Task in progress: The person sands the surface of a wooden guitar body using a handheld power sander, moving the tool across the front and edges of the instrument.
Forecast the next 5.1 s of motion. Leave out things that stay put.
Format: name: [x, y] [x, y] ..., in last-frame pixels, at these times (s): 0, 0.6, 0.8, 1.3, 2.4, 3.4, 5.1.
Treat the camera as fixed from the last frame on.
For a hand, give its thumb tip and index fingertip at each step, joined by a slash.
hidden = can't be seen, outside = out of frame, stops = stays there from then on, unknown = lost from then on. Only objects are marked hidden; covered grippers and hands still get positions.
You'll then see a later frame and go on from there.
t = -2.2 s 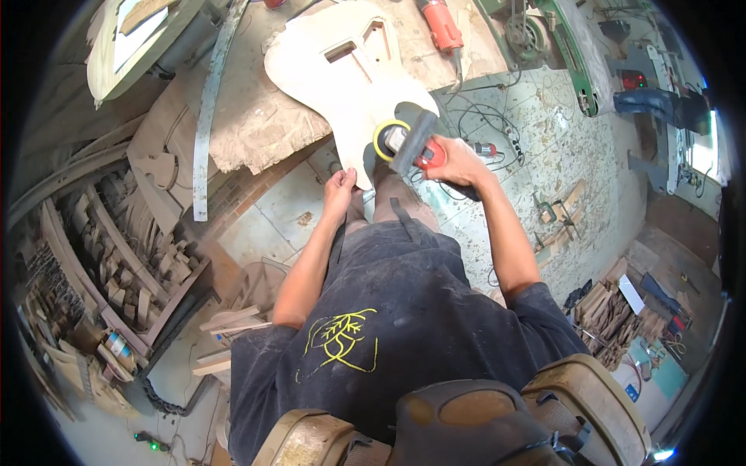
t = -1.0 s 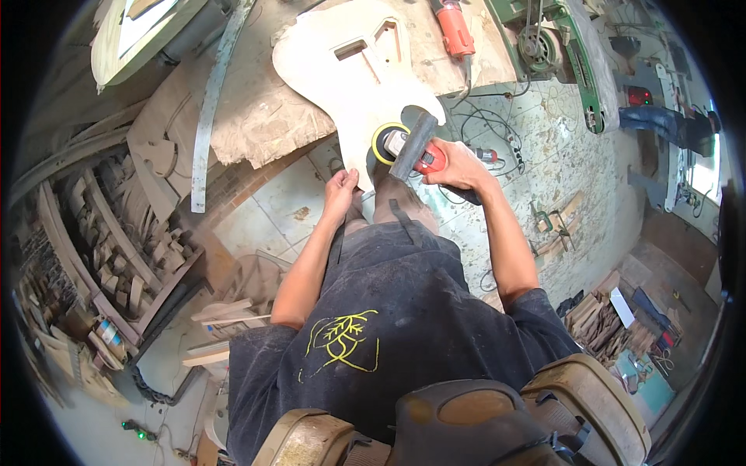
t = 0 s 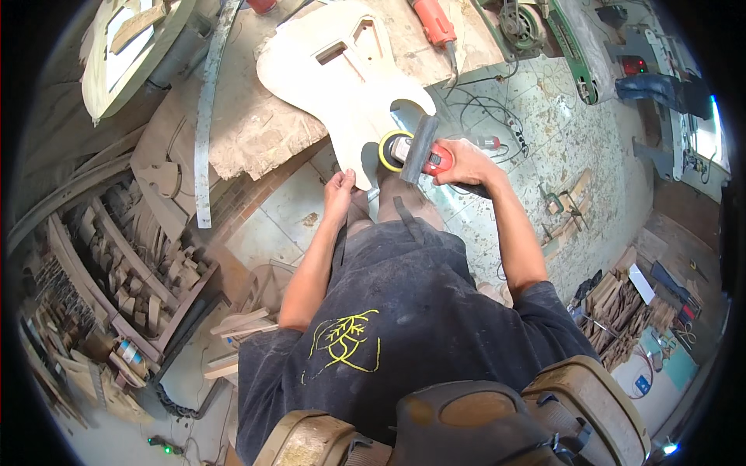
red power sander with yellow pad: [423, 155] [420, 144] [421, 129] [423, 126] [425, 128] [411, 137] [406, 138]
right hand: [437, 178]/[441, 155] [437, 169]/[436, 145] [435, 156]/[439, 132] [438, 153]/[440, 129] [438, 156]/[440, 132] [428, 162]/[428, 137] [421, 163]/[426, 140]

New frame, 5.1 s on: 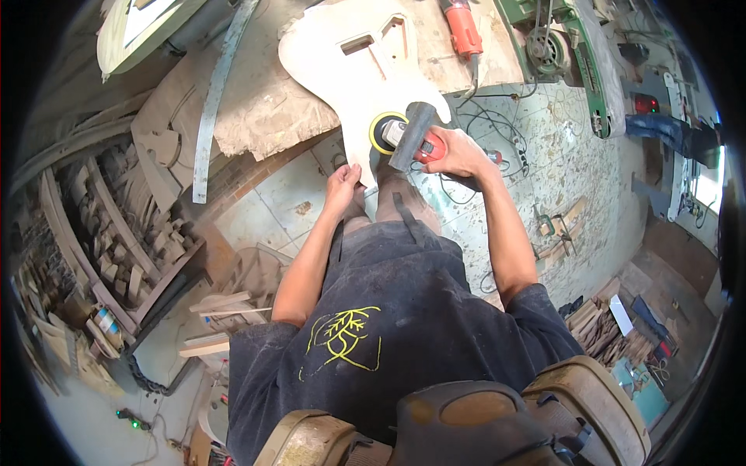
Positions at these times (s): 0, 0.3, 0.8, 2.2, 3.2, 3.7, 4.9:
red power sander with yellow pad: [416, 141] [415, 144] [415, 152] [457, 186] [424, 155] stops
left hand: [357, 163]/[363, 170] [358, 162]/[363, 169] [357, 162]/[363, 168] [343, 138]/[356, 146] [357, 155]/[360, 160] stops
right hand: [428, 168]/[435, 146] [427, 174]/[433, 149] [425, 180]/[428, 155] [441, 208]/[454, 197] [421, 178]/[435, 164] [425, 177]/[437, 158] [425, 179]/[437, 158]

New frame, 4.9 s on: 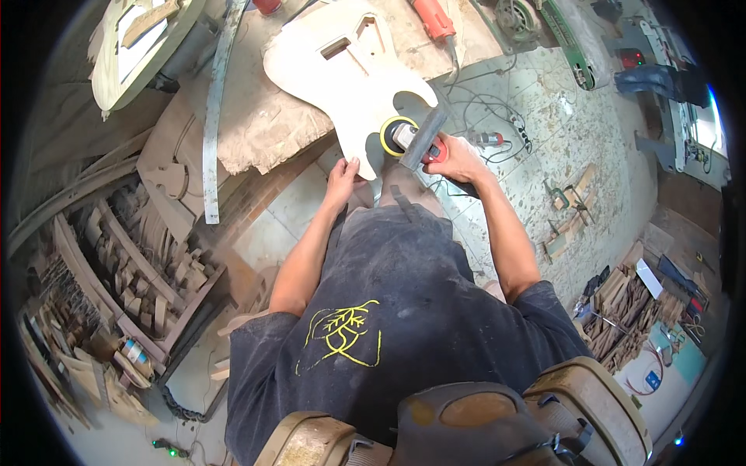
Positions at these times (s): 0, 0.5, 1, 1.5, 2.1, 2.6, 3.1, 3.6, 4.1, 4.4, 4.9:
red power sander with yellow pad: [423, 143] [424, 137] [424, 129] [422, 121] [419, 126] [415, 138] [415, 145] [421, 141] [418, 134] [421, 141] [417, 132]
right hand: [427, 164]/[435, 143] [430, 157]/[437, 137] [430, 153]/[439, 133] [427, 145]/[435, 124] [426, 150]/[435, 131] [425, 159]/[431, 139] [425, 167]/[427, 144] [430, 164]/[438, 144] [428, 158]/[434, 137] [431, 165]/[437, 144] [427, 156]/[434, 135]

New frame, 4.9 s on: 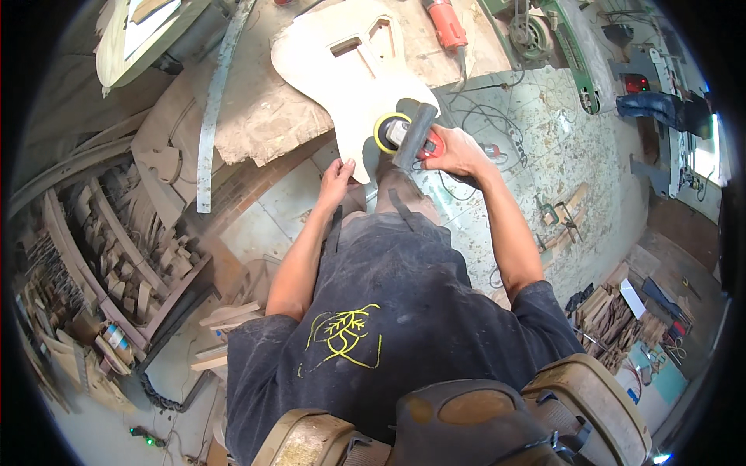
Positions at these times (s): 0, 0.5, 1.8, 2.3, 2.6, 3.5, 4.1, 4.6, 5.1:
red power sander with yellow pad: [417, 139] [424, 133] [426, 129] [426, 128] [427, 126] [416, 127] [414, 134] stops
right hand: [426, 164]/[434, 143] [434, 157]/[440, 137] [434, 153]/[442, 136] [434, 153]/[440, 134] [434, 150]/[440, 132] [424, 151]/[430, 130] [424, 156]/[430, 135] stops

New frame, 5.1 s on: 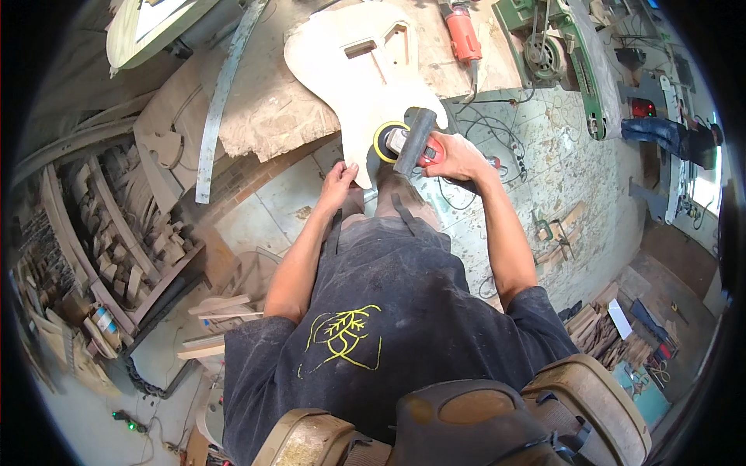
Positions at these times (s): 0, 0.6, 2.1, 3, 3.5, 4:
red power sander with yellow pad: [418, 147] [413, 146] [408, 158] [413, 152] [416, 151] [423, 149]
right hand: [426, 169]/[435, 150] [421, 171]/[430, 150] [415, 184]/[423, 162] [415, 179]/[427, 156] [416, 177]/[430, 155] [423, 174]/[437, 155]

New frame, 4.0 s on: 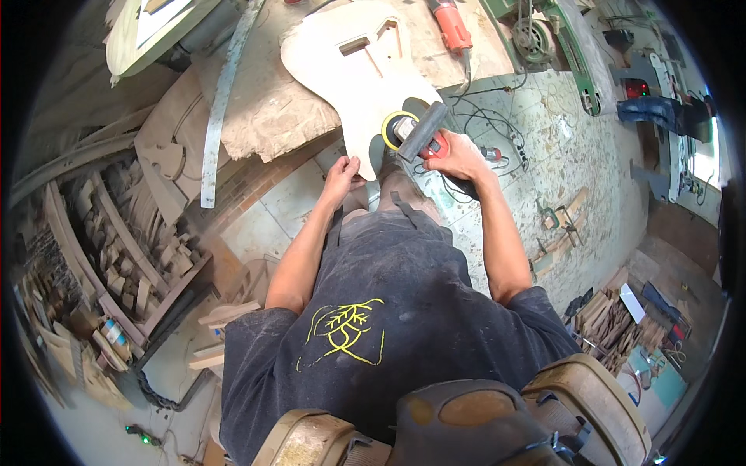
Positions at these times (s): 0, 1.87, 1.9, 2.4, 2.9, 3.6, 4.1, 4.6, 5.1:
pale wooden guitar body: [362, 77] [361, 77] [360, 78] [361, 77] [358, 78] [361, 76] [361, 62] [361, 45] [359, 70]
red power sander with yellow pad: [423, 139] [426, 143] [429, 147] [426, 153] [432, 142] [453, 171] [487, 180] [490, 193] [461, 164]
left hand: [356, 155]/[361, 162] [356, 157]/[361, 163] [355, 157]/[361, 163] [354, 155]/[360, 162] [354, 155]/[360, 162] [355, 154]/[361, 160] [332, 119]/[347, 130] [298, 80]/[317, 94] [351, 140]/[365, 147]
right hand: [426, 163]/[437, 145] [435, 165]/[440, 143] [438, 170]/[443, 147] [436, 172]/[442, 153] [443, 166]/[446, 144] [457, 195]/[460, 173] [474, 199]/[479, 189] [480, 209]/[485, 196] [456, 187]/[464, 174]

